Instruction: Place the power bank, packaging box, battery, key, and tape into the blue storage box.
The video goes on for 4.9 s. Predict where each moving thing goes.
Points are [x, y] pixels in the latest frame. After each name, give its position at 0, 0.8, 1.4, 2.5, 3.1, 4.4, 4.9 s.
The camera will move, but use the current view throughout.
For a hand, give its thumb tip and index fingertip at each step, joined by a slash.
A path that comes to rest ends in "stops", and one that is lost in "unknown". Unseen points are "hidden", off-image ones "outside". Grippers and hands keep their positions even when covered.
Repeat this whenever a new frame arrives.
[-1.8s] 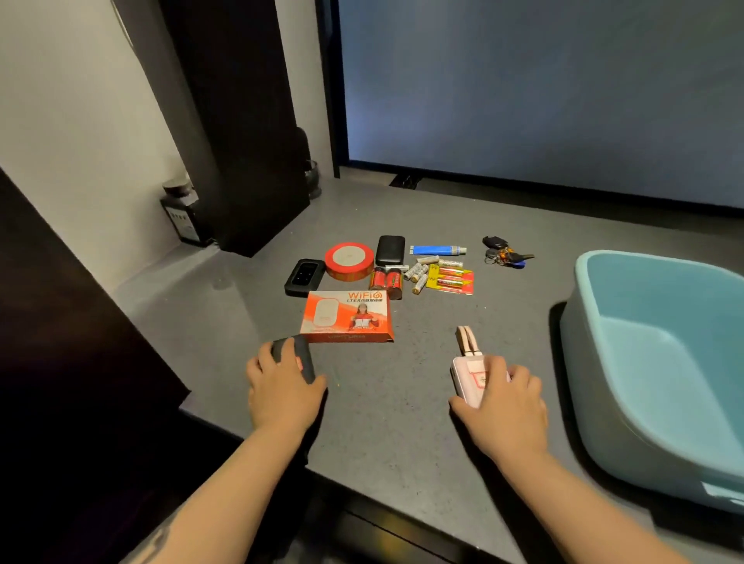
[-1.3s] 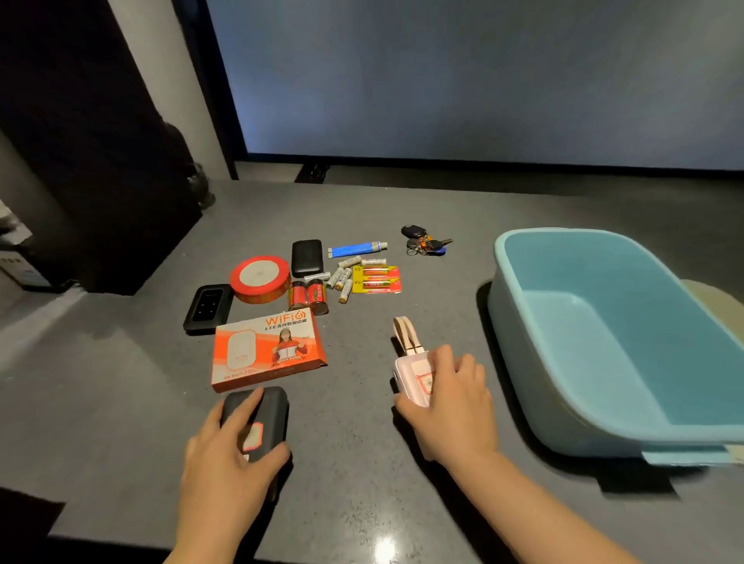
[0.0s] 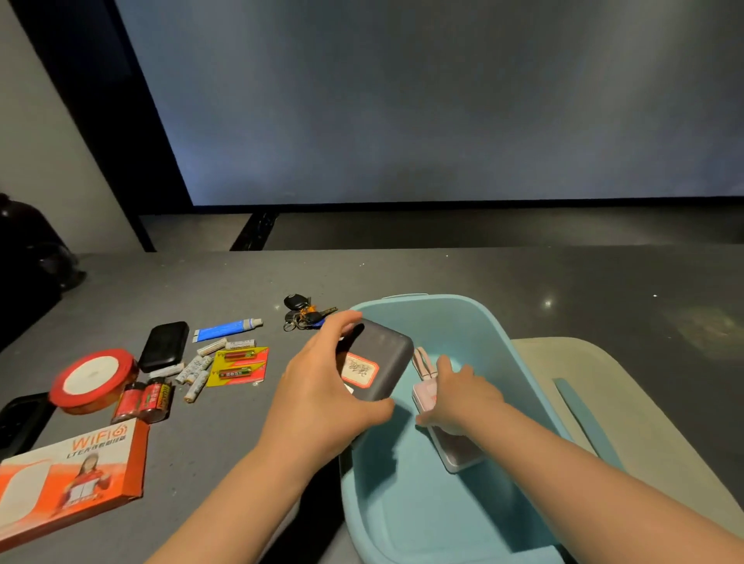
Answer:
pink power bank: [448, 428] [459, 448] [469, 464] stops
dark gray power bank: [372, 361] [441, 412] [446, 405] [460, 409] stops
orange and white WiFi box: [67, 480] [67, 480] [67, 480] [67, 480] [94, 487] [419, 337] [397, 398]
yellow battery blister pack: [238, 365] [238, 365] [238, 365] [238, 365] [222, 367] [485, 341] [470, 349]
left hand: [394, 412]/[374, 315] [425, 458]/[434, 380] [377, 388]/[357, 335] [201, 423]/[198, 391] [67, 543]/[84, 442] [441, 331]/[395, 313] [420, 384]/[387, 346]
right hand: [416, 421]/[441, 369] [444, 480]/[431, 380] [431, 431]/[468, 392] [295, 339]/[300, 296] [219, 382]/[232, 347] [472, 345]/[501, 336] [460, 358]/[494, 347]

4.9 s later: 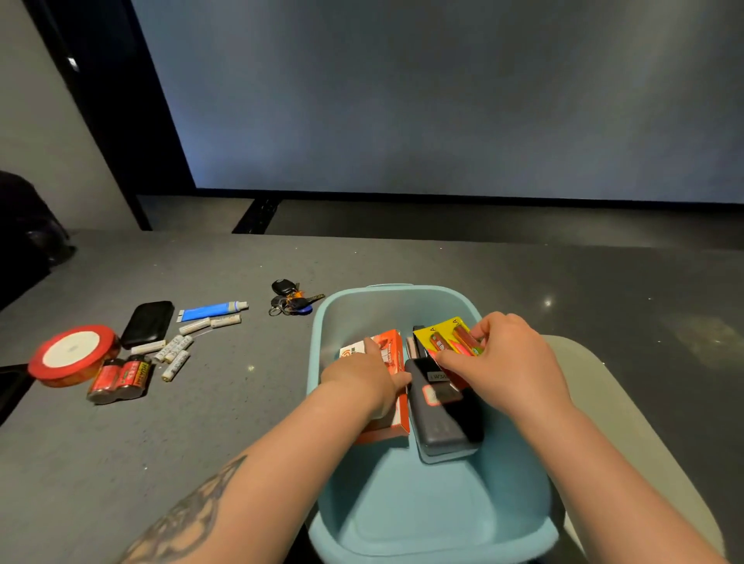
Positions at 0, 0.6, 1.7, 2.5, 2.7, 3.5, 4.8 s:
orange and white WiFi box: [378, 387] [376, 403] [393, 367] stops
yellow battery blister pack: [449, 341] [425, 373] hidden hidden hidden [439, 382] [439, 382]
bunch of white AA batteries: [172, 348] [172, 348] [172, 348] [177, 348] [179, 347] [179, 345] [333, 326]
second bunch of white AA batteries: [176, 365] [176, 365] [173, 361] [191, 347] [197, 346] [204, 344] [357, 360]
left hand: [399, 374]/[370, 334] [373, 347]/[364, 341] [135, 340]/[161, 322] [166, 351]/[183, 328] [176, 368]/[191, 329] [185, 362]/[189, 333] [349, 349]/[341, 304]
right hand: [438, 349]/[474, 340] [400, 354]/[438, 340] [160, 380]/[184, 332] [183, 361]/[190, 337] [182, 368]/[195, 332] [193, 368]/[207, 343] [341, 385]/[351, 351]

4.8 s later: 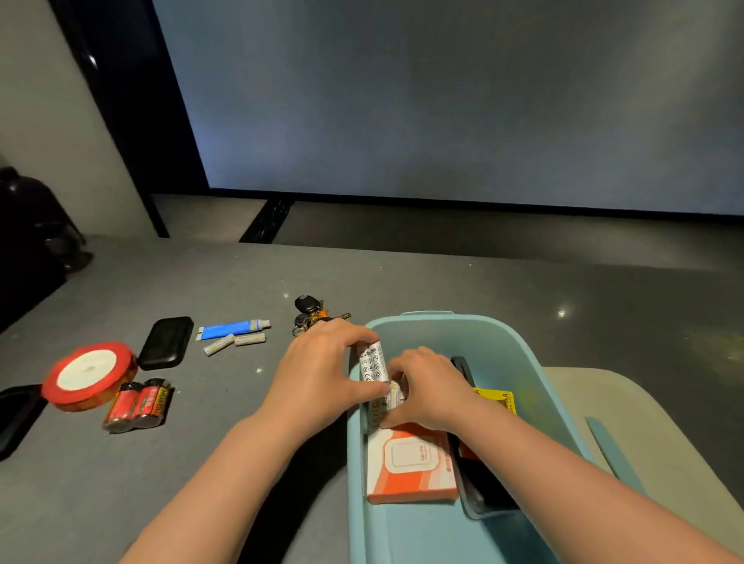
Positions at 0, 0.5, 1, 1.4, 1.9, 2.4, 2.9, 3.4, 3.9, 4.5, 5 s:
bunch of white AA batteries: [373, 364] [407, 388] [381, 411] stops
pair of white AA batteries: [234, 342] [234, 342] [234, 342] [234, 342] [233, 339] [238, 353] [230, 360] [234, 363] [235, 332] [432, 381] [424, 388]
blue glue tube: [231, 329] [231, 329] [231, 329] [231, 329] [231, 329] [231, 329] [231, 329] [230, 330] [307, 274] [497, 368] [475, 379]
left hand: [391, 390]/[381, 338] [419, 413]/[407, 370] [433, 396]/[418, 362] [302, 376]/[309, 362] [204, 332]/[208, 323] [222, 343]/[221, 345] [224, 383]/[231, 335] [236, 378]/[245, 337] [250, 354]/[244, 310] [440, 409]/[430, 369] [432, 418]/[421, 371]
right hand: [376, 424]/[385, 384] [434, 400]/[434, 352] [430, 401]/[429, 357] [348, 361]/[346, 355] [255, 338]/[247, 329] [243, 351]/[239, 343] [250, 346]/[239, 337] [249, 330]/[254, 319] [327, 295]/[334, 286] [524, 395]/[533, 395] [494, 391]/[506, 392]

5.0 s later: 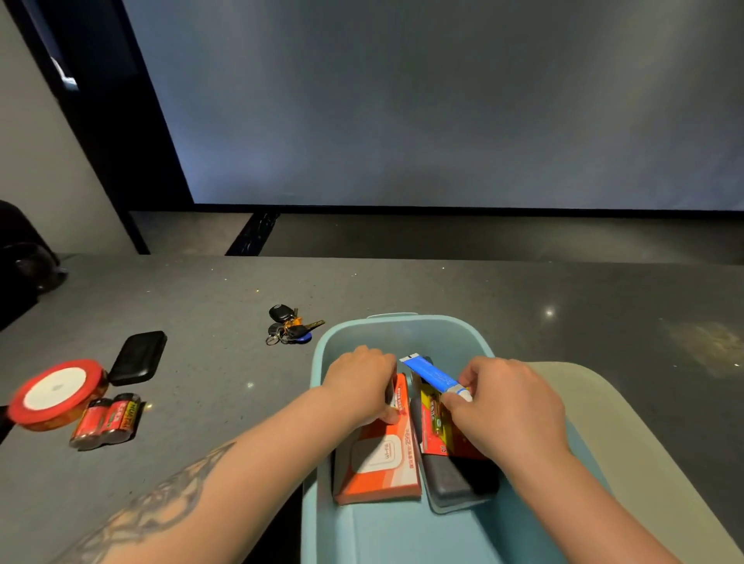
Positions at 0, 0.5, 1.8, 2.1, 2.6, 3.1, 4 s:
blue glue tube: [435, 376] [399, 382] hidden [402, 389] stops
pack of two red D batteries: [107, 421] [107, 421] [162, 423] [192, 367] [360, 434] [431, 547] [399, 555]
bunch of keys: [291, 326] [291, 326] [268, 356] [278, 314] [478, 491] [478, 543] [450, 533]
left hand: [398, 417]/[389, 372] [296, 390]/[296, 364] [168, 447]/[154, 401] [207, 404]/[188, 340] [386, 510]/[370, 407] outside/[420, 507] [162, 433]/[160, 430]
right hand: [451, 386]/[463, 387] [385, 406]/[419, 411] [262, 351]/[270, 345] [275, 293]/[289, 302] [472, 455]/[507, 457] [486, 501]/[483, 488] [235, 436]/[256, 434]

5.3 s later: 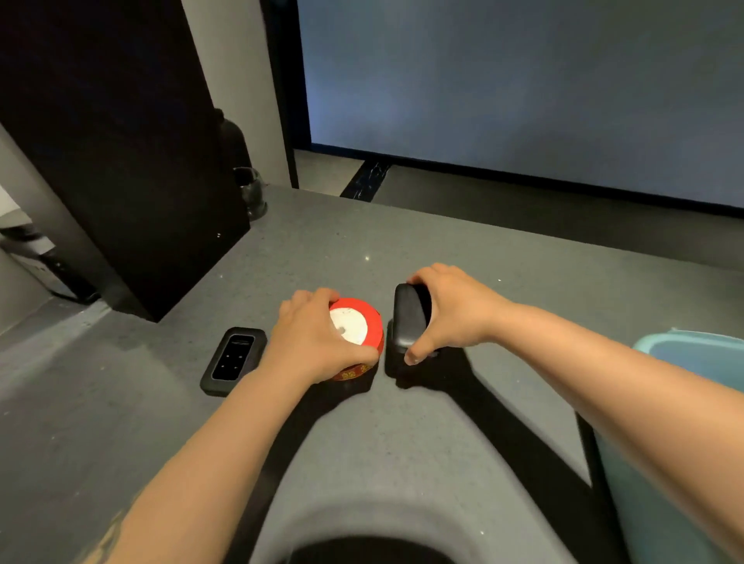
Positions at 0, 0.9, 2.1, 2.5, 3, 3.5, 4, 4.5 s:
red tape roll: [350, 334] outside hidden hidden outside stops
small plain black power bank: [412, 319] outside hidden hidden outside stops
black pocket WiFi device: [234, 359] [234, 359] [232, 364] [253, 351] outside outside outside outside
blue storage box: [686, 430] [686, 430] [686, 430] [686, 430] [686, 430] [686, 430] [676, 502] [602, 440]
left hand: [377, 354]/[342, 292] outside/[709, 436] [250, 400]/[224, 365] [271, 361]/[236, 335] outside outside outside outside
right hand: [404, 361]/[407, 289] outside [338, 420]/[323, 351] [338, 403]/[336, 357] outside outside outside outside

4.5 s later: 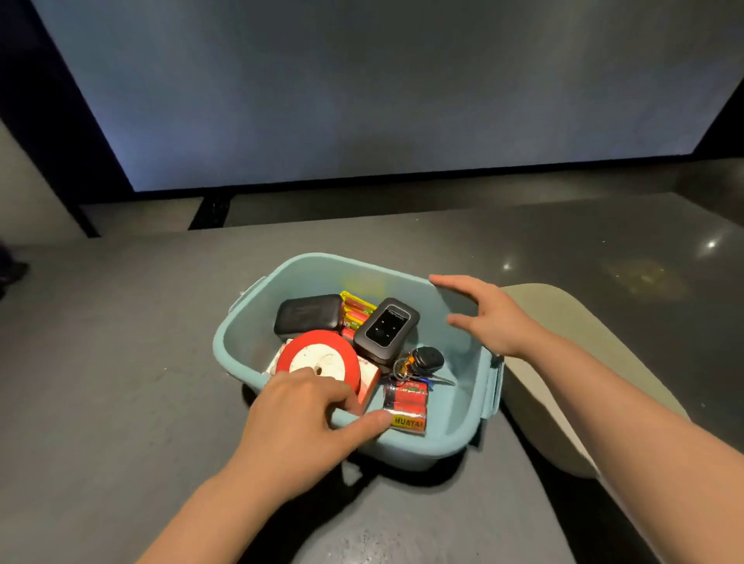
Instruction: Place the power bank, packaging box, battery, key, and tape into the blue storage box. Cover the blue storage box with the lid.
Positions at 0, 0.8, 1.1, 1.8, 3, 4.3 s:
blue storage box: [358, 355] [350, 352] [346, 349] [356, 428] stops
cream lid with blue handle: [575, 366] [575, 366] [569, 369] [614, 272] [342, 341] [364, 336]
left hand: [388, 414]/[353, 420] [360, 407]/[334, 412] [433, 386]/[398, 394] [390, 349]/[398, 341] [432, 339]/[428, 308] [232, 338]/[226, 333]
right hand: [449, 320]/[430, 280] [433, 400]/[429, 398] [545, 356]/[560, 339] [600, 259]/[606, 236] [455, 329]/[471, 326] [262, 364]/[260, 320]

